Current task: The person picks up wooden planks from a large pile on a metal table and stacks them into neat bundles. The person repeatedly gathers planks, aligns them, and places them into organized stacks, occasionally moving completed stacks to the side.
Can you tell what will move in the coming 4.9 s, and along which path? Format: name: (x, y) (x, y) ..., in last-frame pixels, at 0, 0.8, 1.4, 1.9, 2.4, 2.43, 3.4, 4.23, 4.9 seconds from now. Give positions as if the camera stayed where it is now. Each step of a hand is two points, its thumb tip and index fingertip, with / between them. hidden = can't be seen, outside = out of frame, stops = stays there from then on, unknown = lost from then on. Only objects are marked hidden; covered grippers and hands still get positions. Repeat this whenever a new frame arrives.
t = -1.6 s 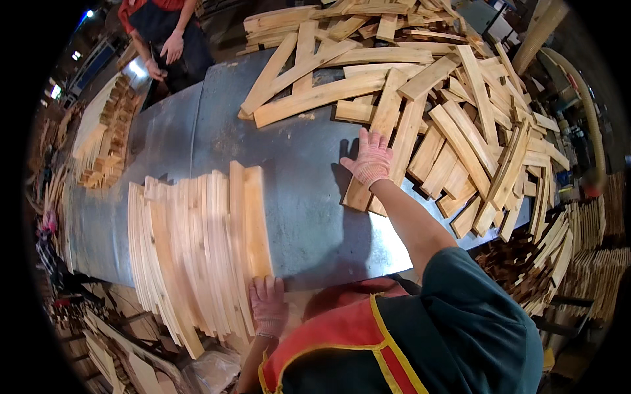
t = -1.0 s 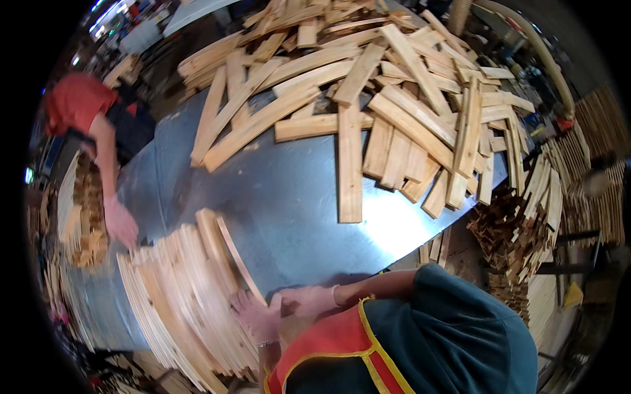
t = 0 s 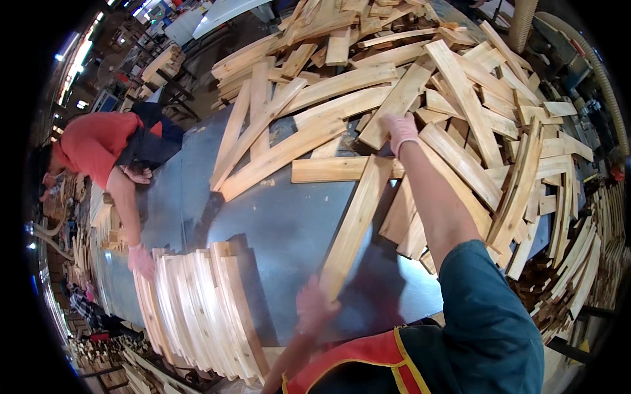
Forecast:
curved wooden plank: (355, 227) (278, 284) (253, 320) (253, 320) hidden hidden hidden hidden hidden
curved wooden plank: (396, 103) (287, 269) (262, 323) (262, 323) (262, 323) (262, 323) hidden hidden hidden
curved wooden plank: (258, 128) (258, 128) (258, 128) (257, 132) (276, 139) (280, 148) (223, 299) hidden hidden
curved wooden plank: (283, 156) (283, 156) (283, 156) (283, 156) (288, 163) (287, 165) (239, 292) hidden hidden
curved wooden plank: (335, 87) (335, 87) (335, 87) (317, 110) (362, 81) (362, 80) (266, 286) hidden hidden
curved wooden plank: (260, 103) (260, 103) (260, 103) (260, 103) (260, 103) (260, 103) (260, 103) (221, 121) (268, 239)
curved wooden plank: (231, 133) (231, 133) (231, 133) (231, 133) (231, 133) (231, 133) (231, 133) (236, 129) (266, 239)
curved wooden plank: (343, 106) (343, 106) (343, 106) (343, 106) (343, 106) (343, 106) (343, 106) (316, 112) (309, 229)
left hand: (336, 303)/(323, 272) (304, 359)/(289, 340) (245, 242)/(226, 222) (238, 168)/(228, 153) (245, 189)/(233, 162) (247, 195)/(234, 167) (267, 331)/(244, 315) (229, 177)/(210, 162) (293, 317)/(289, 297)
right hand: (380, 116)/(387, 115) (278, 321)/(290, 297) (321, 122)/(322, 99) (363, 105)/(357, 85) (405, 131)/(410, 114) (402, 130)/(407, 116) (275, 331)/(283, 316) (365, 108)/(349, 81) (304, 229)/(308, 222)

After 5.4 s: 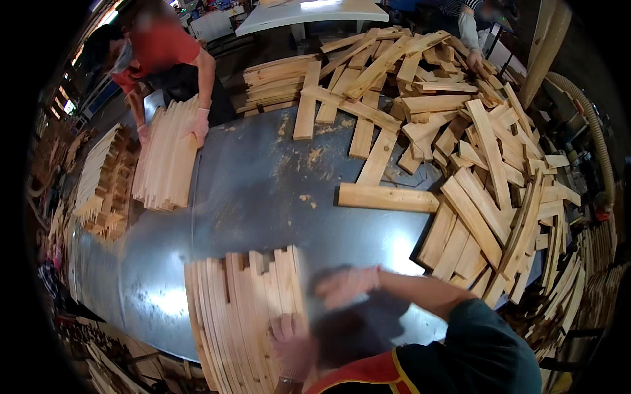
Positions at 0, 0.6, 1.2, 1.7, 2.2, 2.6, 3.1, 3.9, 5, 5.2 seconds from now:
curved wooden plank: (308, 98) (308, 98) (320, 175) (306, 297) (319, 296) (327, 266) hidden hidden hidden hidden
curved wooden plank: (352, 108) (342, 109) (383, 169) (374, 241) (447, 64) (455, 42) hidden hidden hidden hidden
curved wooden plank: (436, 103) (436, 103) (436, 103) (436, 103) (436, 103) (436, 103) (449, 96) (395, 137) (308, 298) (307, 301)
curved wooden plank: hidden hidden hidden hidden hidden hidden (431, 156) (424, 206) (326, 300) (325, 307)
curved wooden plank: hidden hidden (431, 128) (431, 128) (431, 128) (431, 128) (431, 128) (422, 128) (350, 179) (346, 176)
left hand: (316, 338)/(294, 315) (307, 149)/(290, 133) (312, 226)/(318, 221) (311, 361)/(302, 355) (337, 340)/(322, 321) (397, 216)/(390, 187) (422, 119)/(411, 88) (364, 216)/(357, 192) (344, 351)/(324, 340) (335, 352)/(328, 346)
right hand: (325, 300)/(323, 294) (369, 135)/(373, 124) (404, 227)/(386, 218) (387, 296)/(381, 291) (470, 133)/(468, 130) (446, 139)/(447, 142) (433, 126)/(433, 133) (422, 229)/(415, 230) (353, 295)/(348, 292) (322, 210)/(322, 215)

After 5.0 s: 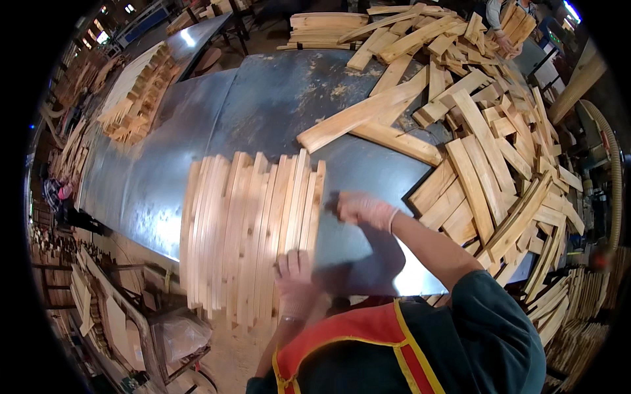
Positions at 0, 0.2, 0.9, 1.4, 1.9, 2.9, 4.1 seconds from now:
curved wooden plank: (363, 110) (361, 112) (319, 206) (340, 222) (340, 222) hidden hidden
curved wooden plank: (396, 141) (396, 141) (396, 141) (433, 111) (329, 233) (314, 239) (314, 239)
curved wooden plank: (399, 106) (399, 106) (399, 106) (399, 106) (399, 106) (341, 170) (325, 228)
left hand: (316, 273)/(300, 254) (307, 270)/(302, 261) (318, 271)/(313, 254) (289, 309)/(260, 303) (281, 329)/(273, 328) (348, 300)/(315, 263) (286, 315)/(255, 310)
right hand: (340, 218)/(336, 215) (333, 136)/(331, 141) (373, 186)/(372, 171) (430, 112)/(425, 102) (328, 231)/(332, 225) (328, 282)/(323, 262) (412, 136)/(405, 124)

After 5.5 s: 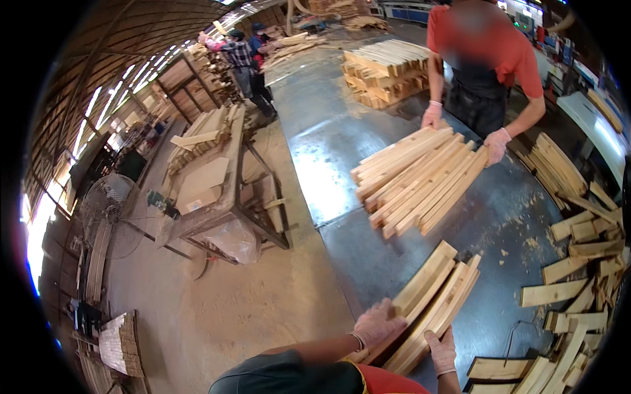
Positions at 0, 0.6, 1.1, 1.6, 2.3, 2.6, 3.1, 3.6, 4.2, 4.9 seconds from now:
bundle of curved wooden planks: (429, 305) (451, 293) (415, 284) (400, 270) (394, 265) stops
bunch of curved wooden planks: outside outside outside outside hidden outside (487, 347) (472, 308) (469, 313) (459, 298)
curved wooden plank: outside outside outside outside outside outside outside outside (514, 369) (464, 303)
left hand: (402, 317)/(387, 302) (433, 316)/(425, 294) (397, 274)/(415, 246) (373, 267)/(378, 255) (396, 352)/(423, 334) (415, 393)/(446, 381) (438, 362)/(446, 349) (412, 337)/(408, 325) (410, 340)/(414, 323) (418, 331)/(429, 302)
right hand: (428, 332)/(440, 320) (442, 316)/(458, 301) (416, 296)/(438, 280) (376, 296)/(389, 286) unknown

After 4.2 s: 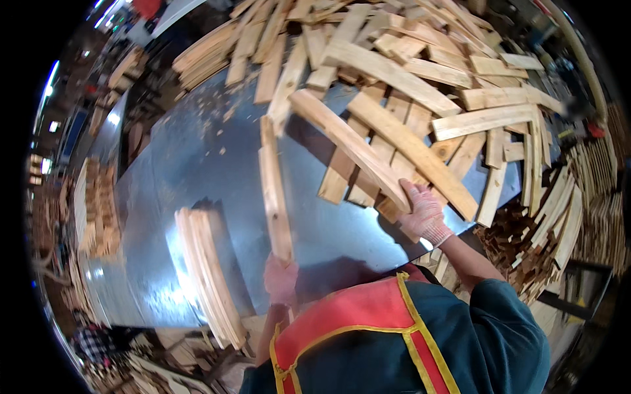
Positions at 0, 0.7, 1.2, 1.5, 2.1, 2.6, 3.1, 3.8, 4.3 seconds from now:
bunch of curved wooden planks: (276, 197) (252, 213) stops
curved wooden plank: (350, 148) (257, 209) (259, 207) (259, 207) (259, 207) (259, 207) (259, 207) hidden hidden
curved wooden plank: (414, 153) (414, 153) (411, 145) (435, 151) (368, 181) (368, 181) (350, 170) (264, 231) (262, 212)
curved wooden plank: (342, 163) (342, 163) (332, 147) (362, 154) (317, 192) outside (318, 35) hidden hidden
curved wooden plank: (391, 76) (391, 76) (391, 76) (391, 76) (391, 76) (391, 76) (379, 79) (269, 221) (268, 207)
left hand: (294, 262)/(279, 253) (280, 257)/(253, 243) (319, 192)/(296, 169) (362, 203)/(342, 192) (329, 255)/(329, 249) (361, 247)/(346, 226) (384, 212)/(358, 193) (293, 278)/(281, 258) (237, 310)/(216, 297)
right hand: (400, 213)/(402, 182) (351, 213)/(351, 194) (438, 189)/(441, 162) (444, 194)/(445, 174) (349, 271)/(343, 256) (369, 61)/(372, 43) (426, 119)/(428, 94) (350, 256)/(346, 225) (381, 228)/(378, 211)

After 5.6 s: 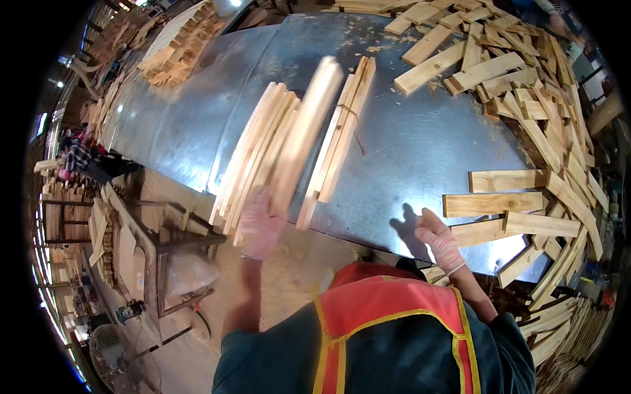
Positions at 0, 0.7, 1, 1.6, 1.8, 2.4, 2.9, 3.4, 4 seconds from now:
curved wooden plank: (304, 133) (295, 172) (295, 172) hidden hidden hidden hidden hidden hidden
curved wooden plank: (314, 133) (302, 177) (302, 177) hidden hidden hidden hidden hidden hidden
knotted wooden plank: (493, 204) (493, 204) (471, 200) (459, 201) (425, 177) (282, 193) (298, 163) (298, 163) hidden
curved wooden plank: (506, 180) (506, 180) (506, 180) (493, 178) (440, 167) (280, 166) (285, 168) hidden hidden
curved wooden plank: (542, 225) (537, 224) (538, 224) (508, 227) (485, 204) (305, 160) (301, 181) (296, 165) hidden
curved wooden plank: (478, 232) (478, 232) (478, 232) (478, 232) (478, 232) (478, 232) (453, 206) (460, 212) (316, 170)
curved wooden plank: hidden hidden hidden hidden (499, 227) (499, 227) (499, 227) (499, 227) (488, 236)
left hand: (281, 211)/(272, 194) (423, 212)/(432, 184) (454, 218)/(463, 190) (441, 214)/(440, 209) (401, 219)/(406, 209) (276, 236)/(270, 221) (291, 216)/(275, 190) (276, 205)/(259, 184) (332, 170)/(305, 144)
right hand: (418, 231)/(424, 211) (532, 221)/(532, 229) (536, 224)/(537, 223) (495, 244)/(494, 229) (471, 227)/(473, 213) (298, 207)/(303, 190) (409, 190)/(425, 174) (461, 206)/(487, 193) (500, 219)/(521, 215)

